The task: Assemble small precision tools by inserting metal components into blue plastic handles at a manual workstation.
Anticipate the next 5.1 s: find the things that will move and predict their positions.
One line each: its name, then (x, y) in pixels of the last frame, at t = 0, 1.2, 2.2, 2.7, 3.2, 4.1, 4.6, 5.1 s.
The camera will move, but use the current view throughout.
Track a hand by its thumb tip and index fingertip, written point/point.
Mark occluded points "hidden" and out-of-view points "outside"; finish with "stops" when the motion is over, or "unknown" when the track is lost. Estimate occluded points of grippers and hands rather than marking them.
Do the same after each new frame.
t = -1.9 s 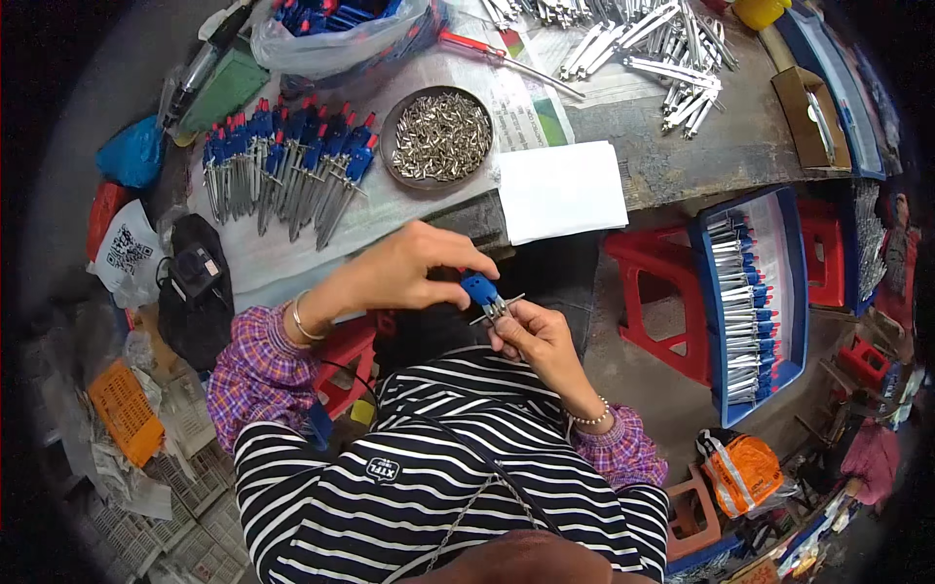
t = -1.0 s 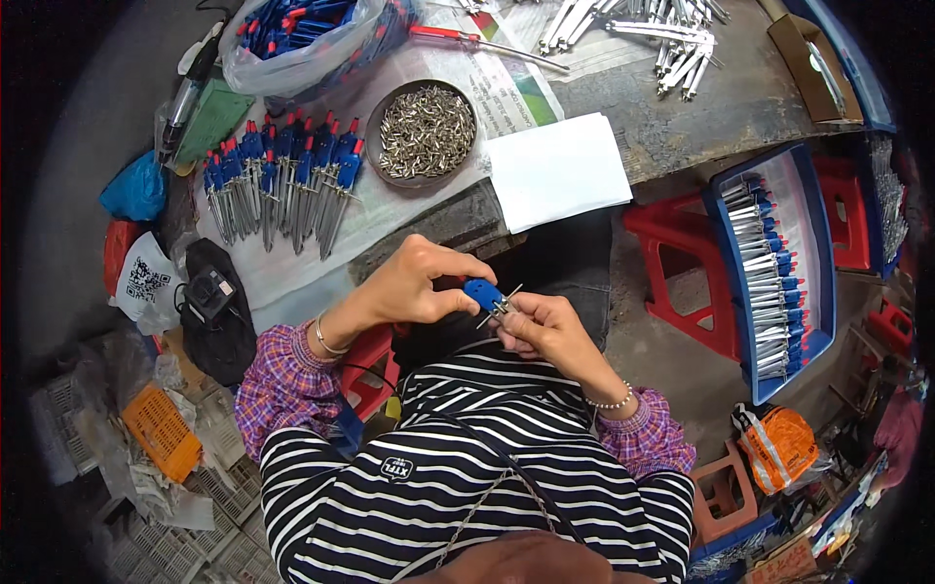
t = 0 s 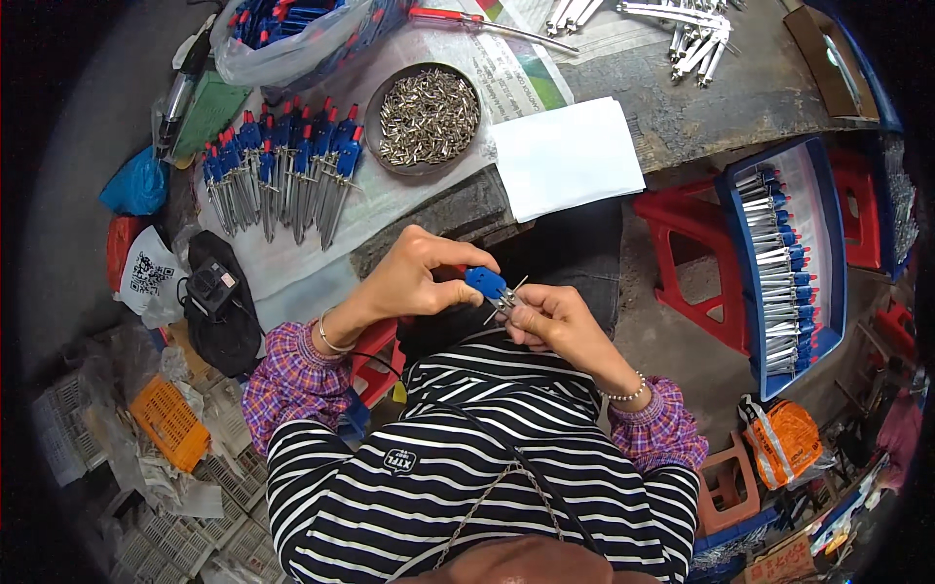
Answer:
drawing compass with blue head: (503, 298) (503, 298) (503, 296) (504, 299) (503, 299) (505, 296) (506, 297) (520, 287)
left hand: (481, 299)/(491, 269) (479, 298)/(492, 273) (478, 299)/(490, 270) (480, 300)/(493, 272) (479, 300)/(494, 274) (483, 300)/(495, 272) (482, 301)/(494, 273) (440, 222)/(457, 180)

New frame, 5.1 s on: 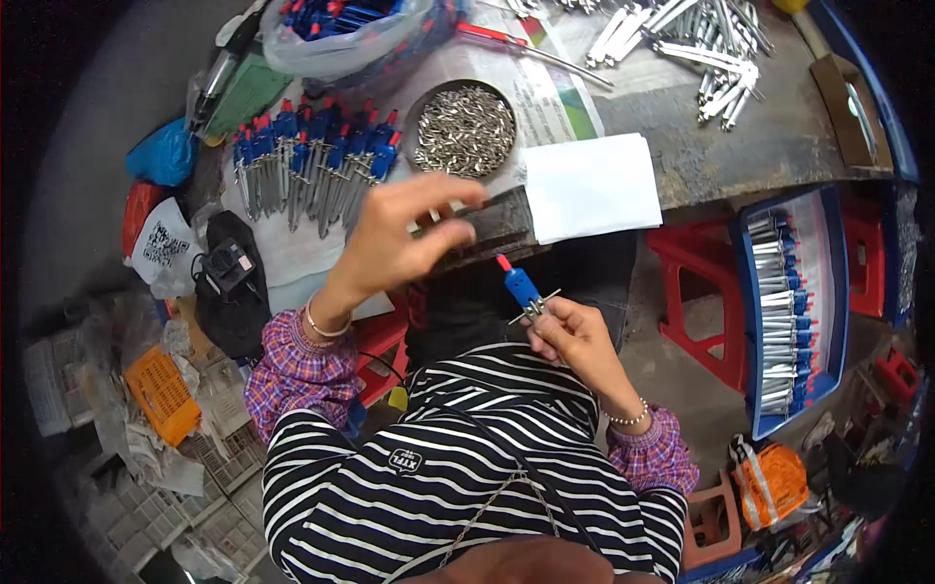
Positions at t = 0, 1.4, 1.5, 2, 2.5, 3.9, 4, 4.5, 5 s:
drawing compass with blue head: (532, 305) (539, 300) (541, 297) (545, 283) (548, 281) (551, 291) (552, 291) (542, 287) (549, 275)
left hand: (464, 234)/(485, 196) (465, 159)/(468, 148) (452, 154)/(457, 142) (446, 180)/(459, 171) (517, 268)/(516, 254) (484, 227)/(498, 191) (466, 203)/(476, 166) (440, 145)/(441, 137) (515, 251)/(525, 238)
right hand: (534, 320)/(524, 326) (540, 314)/(533, 319) (540, 311)/(532, 315) (542, 298)/(532, 299) (547, 299)/(539, 295) (548, 311)/(539, 322) (549, 310)/(539, 319) (543, 305)/(532, 309) (546, 293)/(536, 299)

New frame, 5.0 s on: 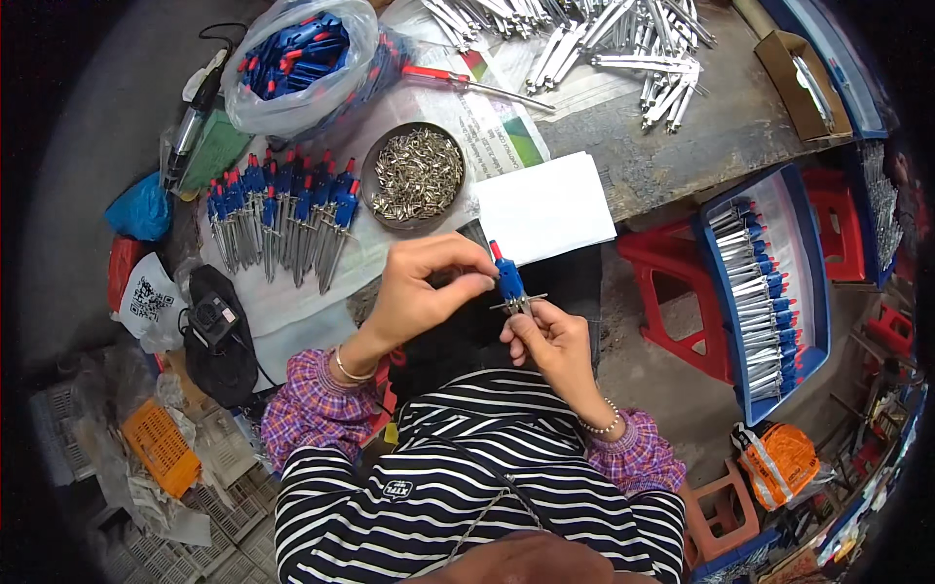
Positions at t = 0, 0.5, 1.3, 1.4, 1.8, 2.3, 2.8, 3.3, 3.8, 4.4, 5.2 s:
drawing compass with blue head: (516, 301) (512, 302) (504, 312) (497, 310) (499, 305) (497, 308) (594, 279) (619, 249) (615, 251) (514, 258) (224, 198)
red-handled screwdriver: (473, 85) (473, 85) (473, 85) (473, 85) (473, 85) (473, 85) (473, 85) (465, 69) (497, 80) (456, 98) (456, 98)
left hand: (478, 283)/(486, 270) (489, 287)/(495, 279) (491, 300)/(497, 271) (486, 299)/(494, 271) (490, 289)/(501, 256) (489, 292)/(498, 257) (463, 102)/(484, 67) (445, 90)/(475, 70) (466, 99)/(500, 77) (490, 261)/(501, 234) (220, 180)/(225, 172)
right hand: (515, 319)/(507, 325) (512, 324)/(503, 326) (512, 336)/(508, 325) (508, 333)/(503, 323) (508, 324)/(500, 338) (507, 327)/(498, 340) (597, 297)/(582, 295) (626, 264)/(609, 261) (616, 266)/(600, 265) (503, 284)/(493, 284) (489, 322)/(477, 308)

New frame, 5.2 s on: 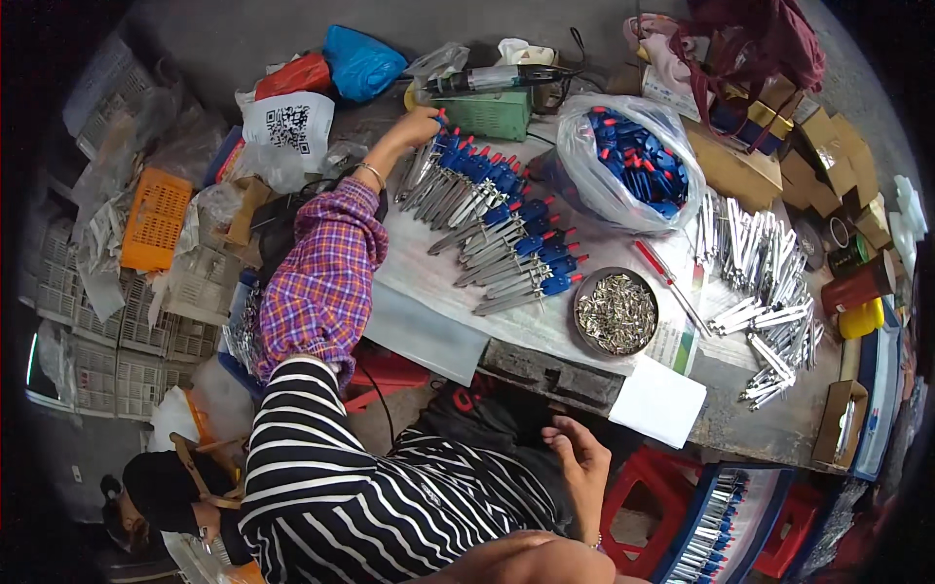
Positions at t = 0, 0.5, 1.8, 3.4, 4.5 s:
drawing compass with blue head: (427, 143) (400, 162) hidden hidden hidden
silver metal compass legs: hidden hidden hidden (771, 361) (710, 439)
left hand: (438, 127)/(443, 125) (414, 121)/(423, 109) (511, 152)/(537, 150) (555, 221)/(573, 222) (694, 394)/(707, 388)
right hand: (560, 437)/(557, 420) (549, 435)/(550, 419) (629, 236)/(638, 225) (760, 354)/(785, 356) (743, 425)/(753, 411)

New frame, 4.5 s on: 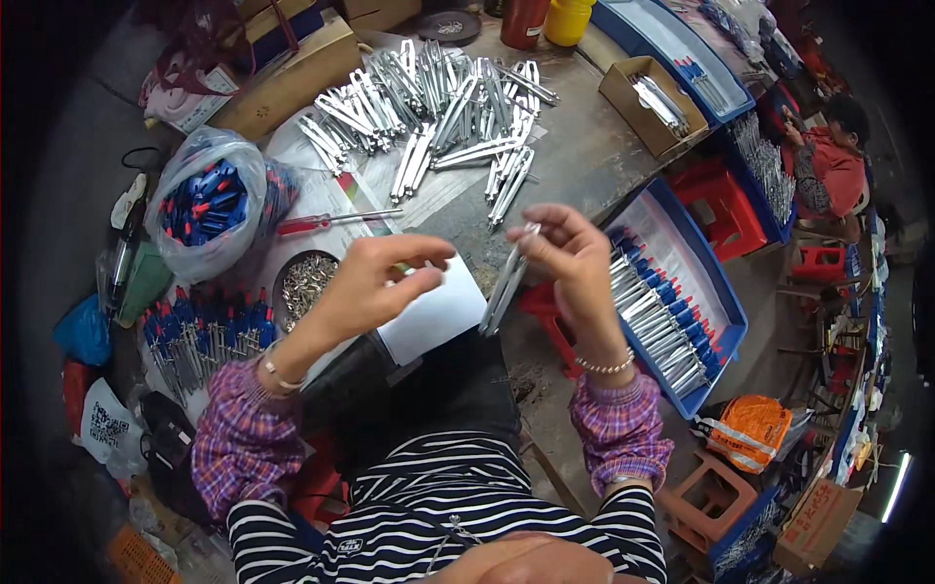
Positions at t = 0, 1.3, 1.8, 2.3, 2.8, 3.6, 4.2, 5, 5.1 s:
silver metal compass legs: (507, 282) (480, 328) (476, 330) (475, 332) (486, 361) (469, 347) (464, 347) (473, 359) (485, 354)
thin threaded metal rod: (419, 270) (480, 307) (473, 315) (477, 319) (484, 359) (469, 336) (464, 335) (474, 346) (488, 342)
left hand: (434, 276)/(447, 253) (479, 312)/(477, 307) (479, 322)/(471, 326) (471, 333)/(475, 316) (478, 370)/(482, 357) (464, 340)/(466, 330) (466, 345)/(458, 340) (465, 327)/(467, 324) (477, 325)/(478, 319)
right hand: (522, 237)/(525, 211) (475, 345)/(461, 334) (470, 354)/(457, 346) (470, 357)/(458, 348) (514, 326)/(569, 258) (459, 369)/(448, 363) (459, 371)/(449, 365) (464, 371)/(455, 367) (478, 353)/(466, 353)

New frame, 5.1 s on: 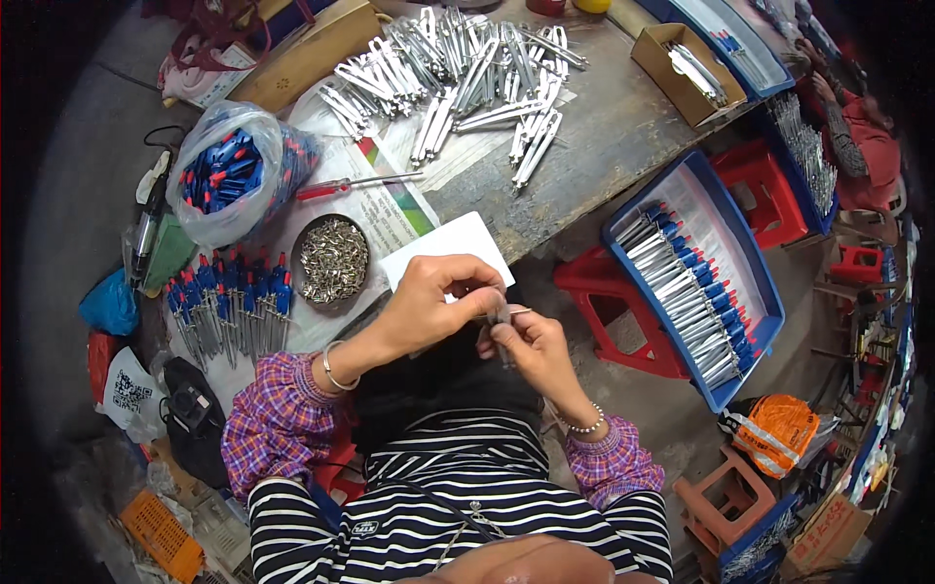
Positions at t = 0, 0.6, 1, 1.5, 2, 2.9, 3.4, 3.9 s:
red-handled screwdriver: (355, 184) (365, 178) (434, 188) (499, 181) (357, 203) stops
silver metal compass legs: (501, 327) (553, 260) (543, 262) (544, 259) (572, 263) (502, 345) (478, 358) (447, 375)
thin threaded metal rod: (504, 314) hidden hidden hidden (566, 258) (498, 338) (474, 352) (444, 370)
blue plastic handle with red tip: hidden hidden hidden hidden hidden hidden (281, 234) (401, 324)
left hand: (492, 296)/(493, 289) (344, 187)/(362, 172) (457, 212)/(466, 199) (519, 210)/(523, 194) (334, 213)/(354, 197) (237, 153)/(241, 128) (290, 257)/(294, 231) (405, 334)/(411, 306)
right hand: (494, 326)/(482, 325) (554, 267)/(559, 267) (545, 274)/(552, 273) (548, 276)/(548, 273) (565, 268)/(571, 268) (497, 347)/(493, 354) (473, 363)/(467, 369) (444, 379)/(435, 389)

